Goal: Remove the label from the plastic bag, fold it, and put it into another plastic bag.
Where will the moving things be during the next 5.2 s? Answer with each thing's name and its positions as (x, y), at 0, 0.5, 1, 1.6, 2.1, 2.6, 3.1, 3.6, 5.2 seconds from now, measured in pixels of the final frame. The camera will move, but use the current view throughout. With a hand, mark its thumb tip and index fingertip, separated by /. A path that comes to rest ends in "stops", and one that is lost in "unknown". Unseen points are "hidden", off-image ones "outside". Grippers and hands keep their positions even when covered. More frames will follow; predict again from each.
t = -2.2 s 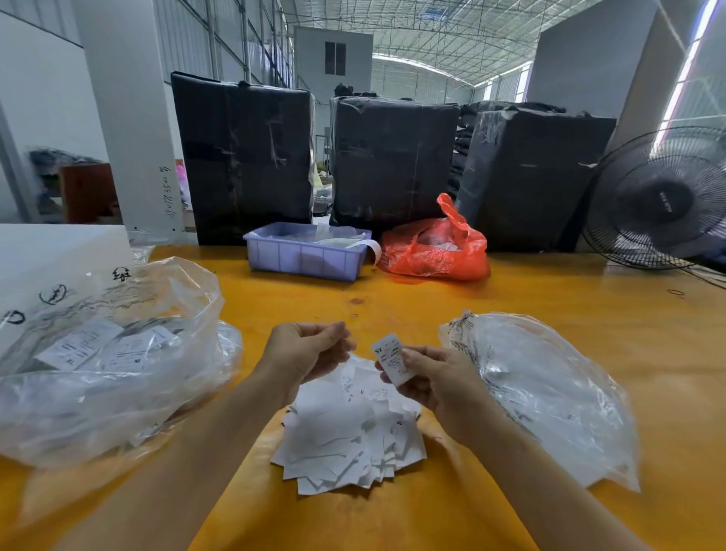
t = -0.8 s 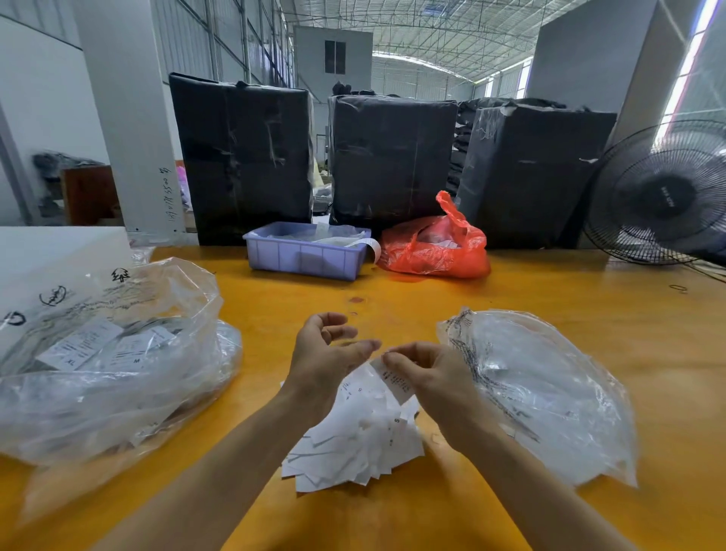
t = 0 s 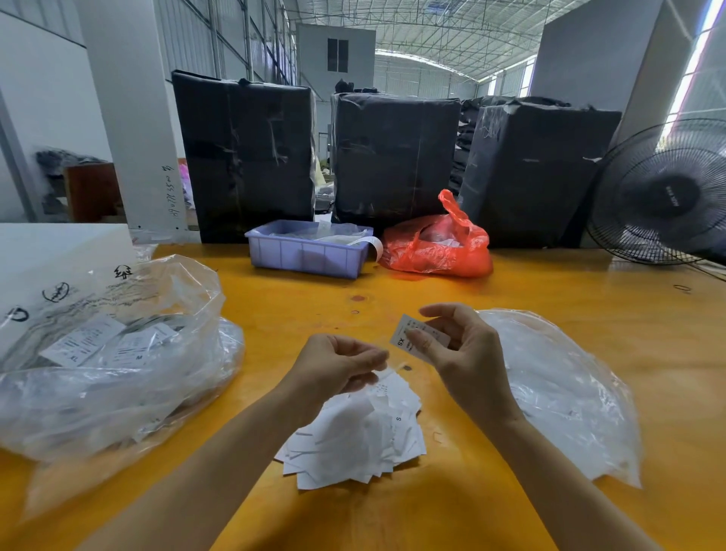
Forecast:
white printed label: (417, 339) (415, 344) (409, 355) (414, 351) (408, 358) (399, 372) (375, 371) hidden hidden
small clear plastic sleeve: (382, 352) (382, 350) (379, 358) (380, 350) (382, 358) (382, 364) (375, 366) hidden hidden
left hand: (390, 355)/(387, 357) (392, 360)/(395, 361) (389, 362)/(389, 360) (388, 352)/(387, 356) (392, 351)/(393, 356) (390, 352)/(390, 361) (389, 344)/(387, 349) (381, 328)/(378, 328) (161, 286)/(142, 284)
right hand: (405, 330)/(419, 310) (401, 339)/(410, 322) (395, 349)/(401, 333) (406, 335)/(411, 332) (398, 343)/(403, 341) (391, 354)/(393, 346) (385, 350)/(384, 339) (370, 357)/(370, 348) (504, 364)/(505, 362)

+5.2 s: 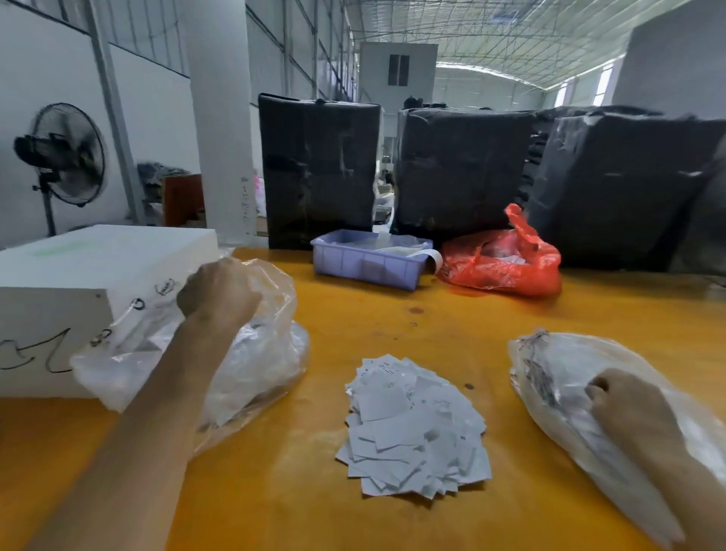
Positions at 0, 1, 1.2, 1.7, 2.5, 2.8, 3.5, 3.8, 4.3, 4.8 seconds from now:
white XXL label: hidden hidden hidden hidden hidden (457, 361) (494, 351) (494, 348) (502, 346) (494, 350)
small clear plastic sleeve: hidden hidden (596, 347) (462, 374) (396, 344) (402, 342) (443, 370) (450, 366) (446, 363) (444, 360)
left hand: (247, 287)/(232, 285) (427, 375)/(438, 374) (434, 365)/(439, 361) (461, 380)/(450, 361) (402, 343)/(398, 344) (407, 345)/(407, 342) (446, 364)/(451, 377) (452, 366)/(459, 378) (450, 365)/(452, 371) (452, 369)/(454, 366)
right hand: (581, 395)/(582, 392) (584, 381)/(597, 380) (590, 331)/(582, 346) (473, 349)/(457, 367) (435, 408)/(416, 407) (469, 376)/(461, 370) (488, 351)/(493, 346) (490, 346)/(501, 346) (496, 343)/(508, 322) (486, 347)/(495, 340)

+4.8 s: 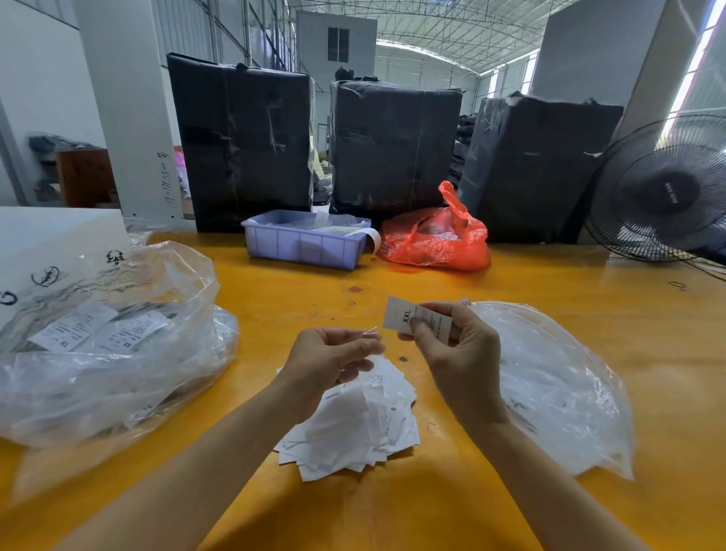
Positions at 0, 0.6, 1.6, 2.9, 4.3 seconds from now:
white XXL label: (416, 320) (411, 327) (398, 346) (414, 334) (382, 359)
small clear plastic sleeve: (371, 334) (369, 333) (371, 344) (373, 345) (377, 360)
left hand: (378, 343)/(381, 339) (377, 327)/(383, 337) (377, 331)/(379, 344) (377, 331)/(383, 343) (382, 337)/(390, 358)
right hand: (409, 318)/(416, 310) (404, 323)/(405, 313) (392, 343)/(393, 342) (408, 332)/(410, 330) (396, 342)/(384, 328)

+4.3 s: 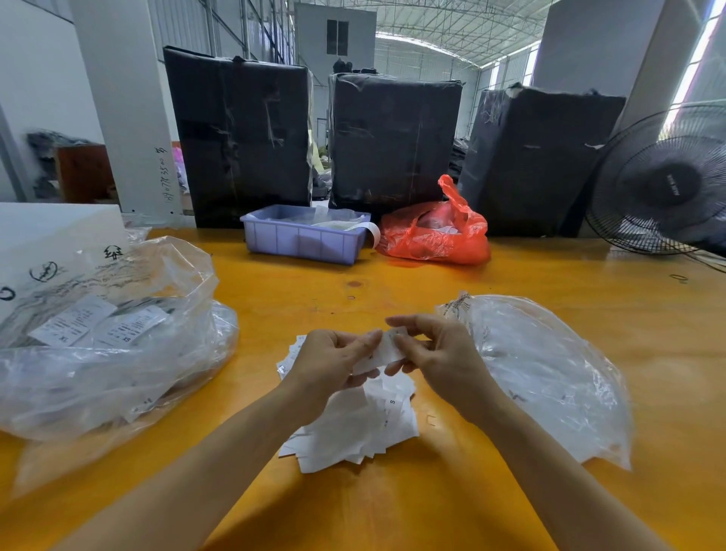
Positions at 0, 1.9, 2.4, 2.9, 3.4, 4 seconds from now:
white XXL label: (381, 352) (385, 349) (180, 260) hidden hidden hidden
small clear plastic sleeve: (375, 353) (385, 349) (180, 260) hidden hidden hidden
left hand: (381, 331)/(389, 352) (384, 357)/(378, 355) (157, 261)/(163, 260) (114, 293)/(100, 288) (351, 336)/(356, 336) (385, 311)/(391, 337)
right hand: (395, 336)/(383, 321) (402, 329)/(399, 327) (435, 310)/(430, 302) (500, 356)/(522, 364) (511, 346)/(506, 356) (428, 306)/(426, 314)

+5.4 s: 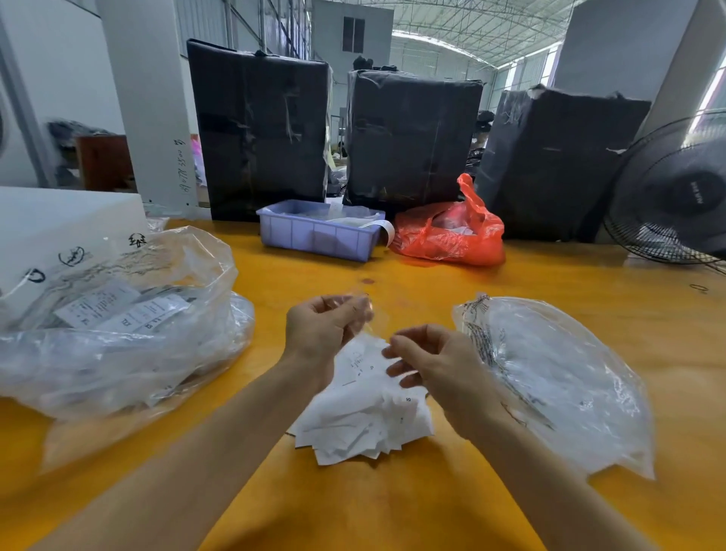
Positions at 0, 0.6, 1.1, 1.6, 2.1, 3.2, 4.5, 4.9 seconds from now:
white printed label: hidden (382, 405) (404, 336) (432, 309) (421, 318) (407, 344) (392, 347) (182, 250)
small clear plastic sleeve: (368, 312) (332, 302) (346, 309) (390, 345) (395, 348) (379, 345) (392, 347) (182, 250)
left hand: (366, 299)/(357, 301) (343, 291)/(336, 305) (355, 306)/(350, 307) (397, 341)/(395, 348) (403, 351)/(403, 354) (384, 307)/(393, 347) (385, 345)/(378, 348) (166, 246)/(163, 246)
right hand: (392, 340)/(390, 342) (358, 408)/(355, 387) (407, 346)/(408, 347) (423, 313)/(428, 303) (412, 321)/(418, 315) (397, 351)/(401, 348) (409, 330)/(404, 331) unknown

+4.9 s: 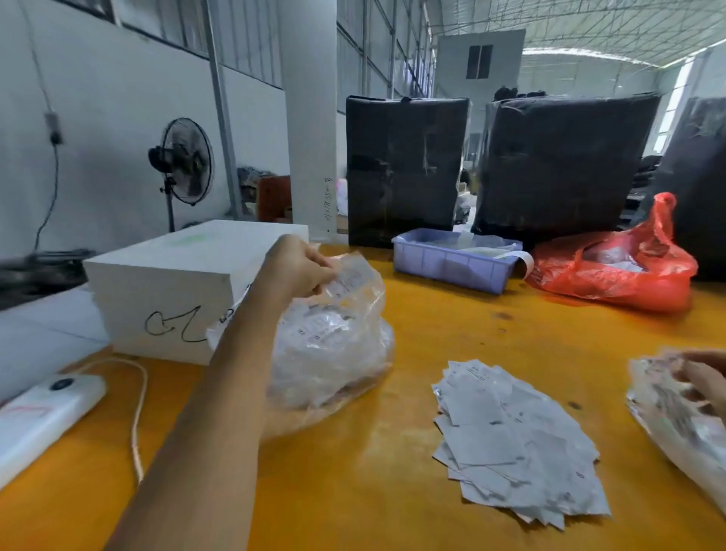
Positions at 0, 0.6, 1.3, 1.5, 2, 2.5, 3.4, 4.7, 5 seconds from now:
white printed label: hidden hidden hidden hidden hidden hidden hidden (580, 392) (590, 378)
small clear plastic sleeve: hidden hidden hidden hidden (572, 420) (558, 395) (515, 346) (508, 359) (540, 388)
left hand: (338, 272)/(334, 271) (335, 288)/(318, 281) (535, 389)/(542, 390) (546, 389)/(551, 384) (570, 406)/(576, 410) (581, 407)/(568, 396) (522, 343)/(513, 343) (511, 353)/(505, 354) (541, 384)/(538, 388)

